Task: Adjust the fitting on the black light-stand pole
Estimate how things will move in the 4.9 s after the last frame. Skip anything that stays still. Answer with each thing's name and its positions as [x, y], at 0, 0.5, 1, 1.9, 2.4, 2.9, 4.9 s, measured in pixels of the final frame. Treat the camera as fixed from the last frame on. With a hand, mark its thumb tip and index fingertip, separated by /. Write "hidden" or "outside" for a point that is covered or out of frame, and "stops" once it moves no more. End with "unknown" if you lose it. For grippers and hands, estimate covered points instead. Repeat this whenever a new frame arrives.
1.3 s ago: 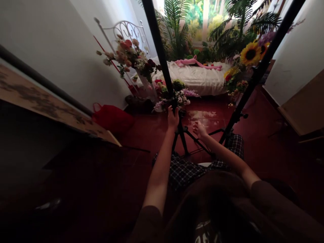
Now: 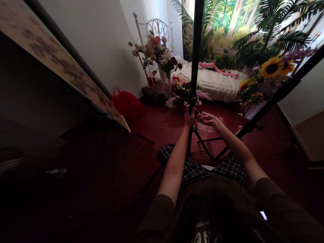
black tripod light stand: [192, 103] [192, 102] [192, 100] [192, 102] [192, 102] [192, 102] [196, 96]
right hand: [199, 114]/[201, 114] [200, 107]/[203, 106] [184, 95]/[190, 89] [187, 78]/[190, 75] [196, 116]/[199, 113] unknown

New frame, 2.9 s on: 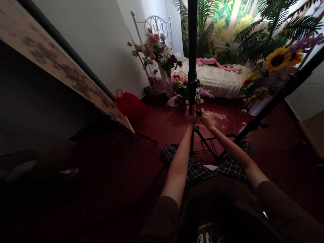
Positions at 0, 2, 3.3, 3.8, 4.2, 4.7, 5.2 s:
black tripod light stand: [192, 101] [196, 94] [201, 96] stops
left hand: [194, 105]/[194, 108] [195, 100]/[196, 104] [259, 120]/[257, 120] [257, 120]/[256, 119] stops

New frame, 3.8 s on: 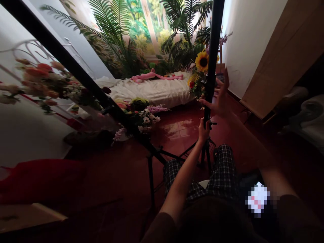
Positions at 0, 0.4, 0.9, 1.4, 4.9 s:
black tripod light stand: [207, 112] [207, 113] [207, 112] [207, 112] [178, 136]
left hand: [208, 121]/[207, 120] [208, 121]/[207, 119] [208, 121]/[207, 119] [208, 121]/[206, 119] [140, 135]/[138, 133]
right hand: [199, 100]/[212, 74] [199, 103]/[202, 97] [206, 120]/[210, 113] [213, 118]/[215, 118] [114, 131]/[113, 115]

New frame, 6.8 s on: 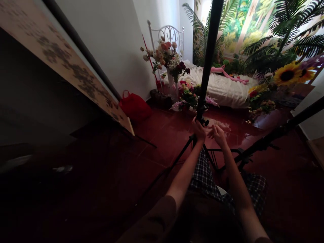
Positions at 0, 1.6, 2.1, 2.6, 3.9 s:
black tripod light stand: [257, 146] [276, 132] [278, 132] [281, 131] [277, 132]
left hand: [197, 120]/[197, 117] [267, 139]/[267, 136] stops
right hand: [213, 125]/[209, 130] [286, 144]/[283, 145] [262, 121]/[261, 120] [294, 103]/[302, 102] [274, 144]/[273, 144]

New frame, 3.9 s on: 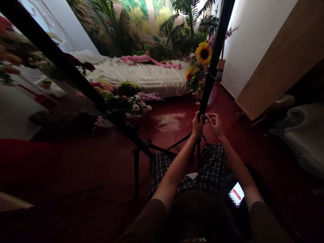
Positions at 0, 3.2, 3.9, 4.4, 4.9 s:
black tripod light stand: [202, 107] [200, 113] stops
black tripod light stand: [117, 123] [113, 113] [112, 114] [113, 115] [116, 114]
left hand: [203, 114]/[203, 113] [124, 121]/[125, 121] [98, 93]/[104, 94] [98, 93]/[104, 95] [113, 105]/[111, 103]
right hand: [208, 117]/[208, 116] [116, 130]/[122, 116] [136, 132]/[134, 123] [136, 122]/[140, 132] [138, 126]/[139, 134]

